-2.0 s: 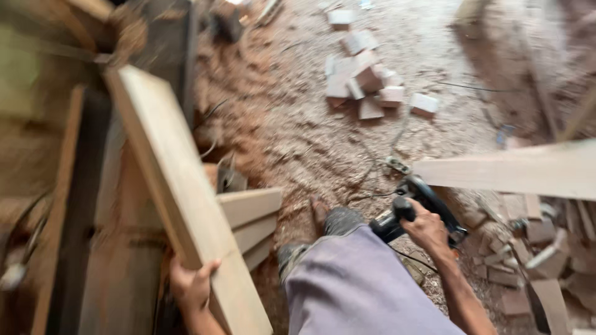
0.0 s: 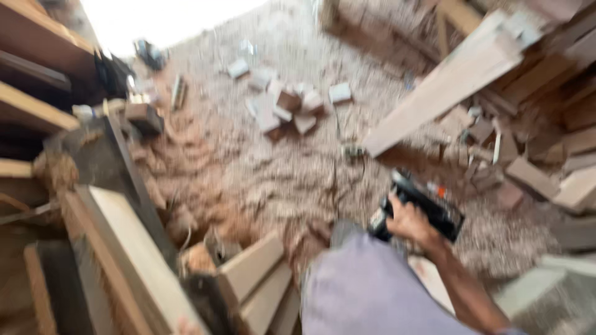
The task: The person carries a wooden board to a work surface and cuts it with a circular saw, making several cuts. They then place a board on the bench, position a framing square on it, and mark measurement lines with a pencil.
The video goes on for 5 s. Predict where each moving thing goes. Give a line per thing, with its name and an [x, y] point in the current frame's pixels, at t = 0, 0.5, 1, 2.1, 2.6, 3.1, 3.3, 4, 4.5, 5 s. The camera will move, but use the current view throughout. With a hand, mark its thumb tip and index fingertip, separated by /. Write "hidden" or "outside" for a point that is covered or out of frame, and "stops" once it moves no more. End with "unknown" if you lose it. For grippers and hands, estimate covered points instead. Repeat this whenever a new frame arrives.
black circular saw: [417, 208] [392, 208] [333, 183] [251, 146] [228, 151] [220, 150] [200, 157] [207, 261] stops
pale wooden board with pencil lines: [147, 261] [152, 275] [168, 289] [159, 323] [180, 313] [195, 303] [194, 300] [180, 312] [176, 320] [178, 319]
pinkish wooden board: [116, 270] [127, 279] [145, 303] hidden hidden hidden hidden hidden hidden hidden
left hand: [179, 302]/[141, 325] [183, 311]/outside [189, 312]/outside [115, 321]/outside [137, 297]/[144, 315] outside [249, 331]/outside outside [207, 331]/outside [203, 330]/outside
right hand: [389, 220]/[390, 198] [361, 228]/[363, 204] [322, 216]/[312, 192] [253, 162]/[241, 150] [237, 161]/[220, 152] [229, 156]/[214, 146] [214, 154]/[199, 143] [220, 233]/[217, 233] [214, 233]/[209, 234] [218, 234]/[209, 235]

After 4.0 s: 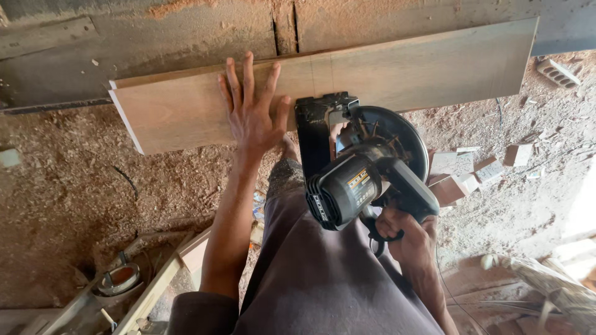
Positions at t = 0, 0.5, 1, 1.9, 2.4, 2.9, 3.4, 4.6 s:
black circular saw: [367, 167] [365, 162] [365, 161] [366, 152] [367, 144] [365, 130] [367, 117] [368, 91]
pale wooden board with pencil lines: [321, 84] [317, 84] [316, 82] [315, 78] [287, 96] stops
left hand: [287, 95]/[276, 64] [290, 114]/[288, 74] [292, 108]/[290, 77] [291, 109]/[289, 79] [292, 112]/[289, 79] [295, 115]/[289, 80] [294, 116]/[289, 84] [295, 119]/[290, 88]
right hand: [393, 212]/[393, 205] [396, 205]/[398, 198] [392, 206]/[397, 194] [396, 196]/[398, 188] [399, 188]/[404, 179] [399, 172]/[405, 163] [402, 157]/[408, 148] [406, 133]/[410, 120]

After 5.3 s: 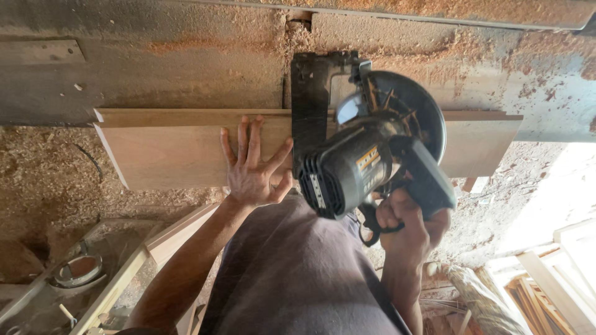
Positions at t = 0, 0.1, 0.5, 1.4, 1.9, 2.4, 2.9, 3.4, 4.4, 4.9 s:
black circular saw: [369, 141] [370, 131] [371, 129] [358, 135] [377, 165] [432, 274] [438, 266] [441, 257] [437, 257] [432, 254]
pale wooden board with pencil lines: [287, 154] [285, 154] [293, 156] [307, 167] [317, 165] [335, 155] [342, 203] [213, 242] [307, 154] [315, 155]
left hand: [290, 170]/[291, 140] [290, 169]/[291, 139] [287, 168]/[290, 136] [278, 152]/[264, 117] [276, 141]/[265, 109] [323, 178]/[315, 124] [328, 225]/[364, 178] [257, 275]/[263, 216] [282, 169]/[270, 144] [329, 181]/[368, 134]
right hand: [402, 196]/[412, 174] [404, 187]/[416, 164] [401, 168]/[416, 154] [397, 154]/[417, 152] [394, 191]/[418, 178] [412, 291]/[438, 279] [417, 271]/[438, 257] [421, 266]/[442, 249] [423, 264]/[444, 251] [416, 265]/[435, 248]

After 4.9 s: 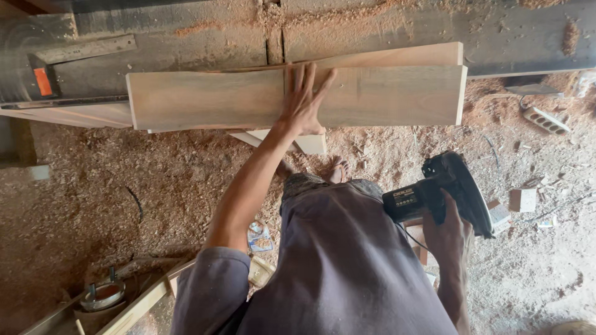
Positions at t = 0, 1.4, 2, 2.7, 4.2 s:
black circular saw: [441, 195] [325, 149] [327, 144] [328, 144] [330, 131]
pale wooden board with pencil lines: [298, 99] [295, 89] [290, 83] [292, 84] [288, 80]
left hand: [320, 134]/[335, 62] [267, 98]/[256, 67] [268, 106]/[263, 75] [269, 104]/[266, 78] [270, 107]/[270, 84]
right hand: [427, 212]/[443, 190] [348, 185]/[351, 179] [348, 181]/[353, 169] [350, 181]/[354, 166] [354, 167]/[358, 156]

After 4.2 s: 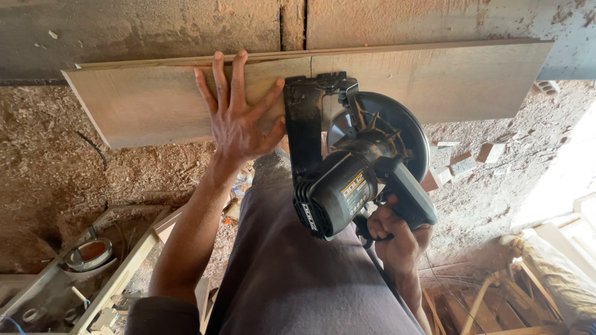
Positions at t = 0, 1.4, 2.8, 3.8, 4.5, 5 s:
black circular saw: [359, 160] [364, 135] [367, 108] [378, 34] [366, 58] [381, 90]
pale wooden board with pencil lines: [307, 76] [281, 99] [279, 103] [278, 103] [319, 114] [318, 119]
left hand: [282, 112]/[283, 81] [285, 118]/[280, 85] [286, 120]/[281, 86] [282, 118]/[283, 84] [274, 103]/[249, 57] [264, 86]/[241, 46]
right hand: [387, 213]/[392, 201] [395, 188]/[401, 171] [403, 160]/[409, 149] [416, 85]/[434, 68] [412, 77]/[429, 63] [407, 128]/[429, 118]

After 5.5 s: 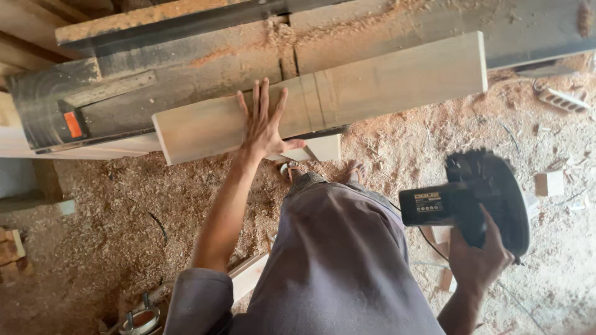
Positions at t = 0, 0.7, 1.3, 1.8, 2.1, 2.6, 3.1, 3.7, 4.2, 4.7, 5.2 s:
black circular saw: [470, 200] [482, 242] [435, 279] outside outside outside outside outside outside outside outside
pale wooden board with pencil lines: [321, 100] [326, 102] [308, 101] [299, 128] [326, 215] [313, 272] [337, 324] outside outside outside outside
left hand: [299, 142]/[283, 84] [283, 139]/[293, 95] [281, 123]/[295, 88] [281, 141]/[304, 113] [286, 221]/[320, 200] [322, 281]/[337, 278] [338, 325]/[345, 316] outside outside/[394, 329] outside/[387, 328] outside
right hand: [459, 221]/[481, 207] [467, 252]/[487, 234] [414, 282]/[435, 268] [346, 333]/[370, 332] outside outside outside outside outside outside outside

